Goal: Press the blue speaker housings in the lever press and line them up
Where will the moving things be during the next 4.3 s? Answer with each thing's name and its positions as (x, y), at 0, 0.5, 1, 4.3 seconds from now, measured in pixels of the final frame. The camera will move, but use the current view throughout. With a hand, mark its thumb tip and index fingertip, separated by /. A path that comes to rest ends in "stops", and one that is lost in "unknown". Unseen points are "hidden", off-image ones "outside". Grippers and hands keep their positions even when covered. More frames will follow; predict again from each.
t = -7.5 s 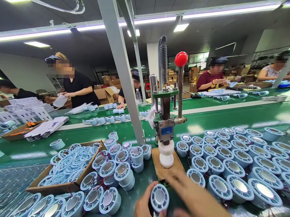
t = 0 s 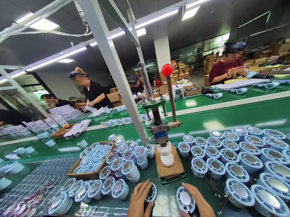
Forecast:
blue speaker housing: hidden (165, 198) (161, 186) hidden
blue slotted ring cover: (150, 192) (165, 195) (161, 184) hidden
left hand: (149, 203)/(150, 185) (162, 211)/(159, 175) (164, 194)/(160, 174) (149, 189)/(151, 179)

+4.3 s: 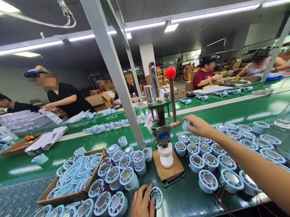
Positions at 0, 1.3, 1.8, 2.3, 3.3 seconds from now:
press lever with red knob: (173, 95) (173, 95) (173, 95) (173, 95) (205, 141)
blue speaker housing: (187, 125) (170, 204) (171, 203) (171, 203) (166, 155)
blue slotted ring cover: (155, 198) (170, 201) (171, 200) (170, 200) hidden
left hand: (152, 198)/(152, 186) (171, 211)/(157, 181) unknown
right hand: (188, 130)/(183, 124) (173, 212)/(172, 178) (175, 210)/(172, 180) (184, 200)/(168, 174) (221, 165)/(213, 165)

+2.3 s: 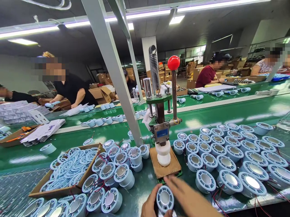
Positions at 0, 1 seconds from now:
press lever with red knob: (174, 88) (207, 141)
blue speaker housing: (165, 201) (163, 153)
left hand: (166, 204)/(159, 179) (169, 162)/(160, 145)
right hand: (179, 199)/(163, 172) (226, 171)/(218, 172)

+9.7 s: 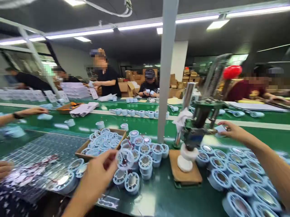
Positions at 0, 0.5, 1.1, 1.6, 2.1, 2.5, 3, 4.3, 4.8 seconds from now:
press lever with red knob: (222, 98) (222, 98) (222, 98) (222, 98) (222, 98) (217, 96) (266, 142) (223, 97) (223, 97)
blue speaker housing: (221, 130) (200, 204) (187, 194) (184, 194) (178, 175) (184, 156) (148, 169) stops
blue slotted ring cover: (125, 159) (166, 191) (173, 188) (186, 194) (179, 173) hidden hidden (147, 166) (147, 166)
left hand: (122, 159)/(122, 155) (164, 201)/(169, 181) (180, 207)/(171, 173) outside/(188, 180) (190, 186)/(181, 166) (196, 161)/(190, 150) (157, 168)/(163, 152) (143, 159)/(143, 150) (103, 139)/(99, 142)
right hand: (218, 125)/(216, 126) outside outside/(194, 191) outside/(189, 183) (235, 127)/(228, 104) (231, 57)/(218, 64) outside unknown

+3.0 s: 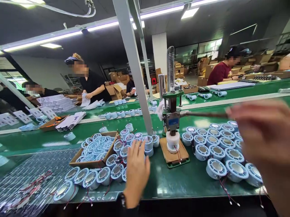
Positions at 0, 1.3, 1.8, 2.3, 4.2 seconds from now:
press lever with red knob: (211, 115) (185, 86) stops
blue speaker housing: hidden (158, 173) (158, 173) (184, 175) (166, 168)
blue slotted ring cover: hidden hidden hidden (160, 176) (166, 166)
left hand: (145, 157)/(149, 143) (132, 153)/(132, 146) (93, 145)/(90, 149) (158, 173)/(158, 165) (171, 172)/(165, 158)

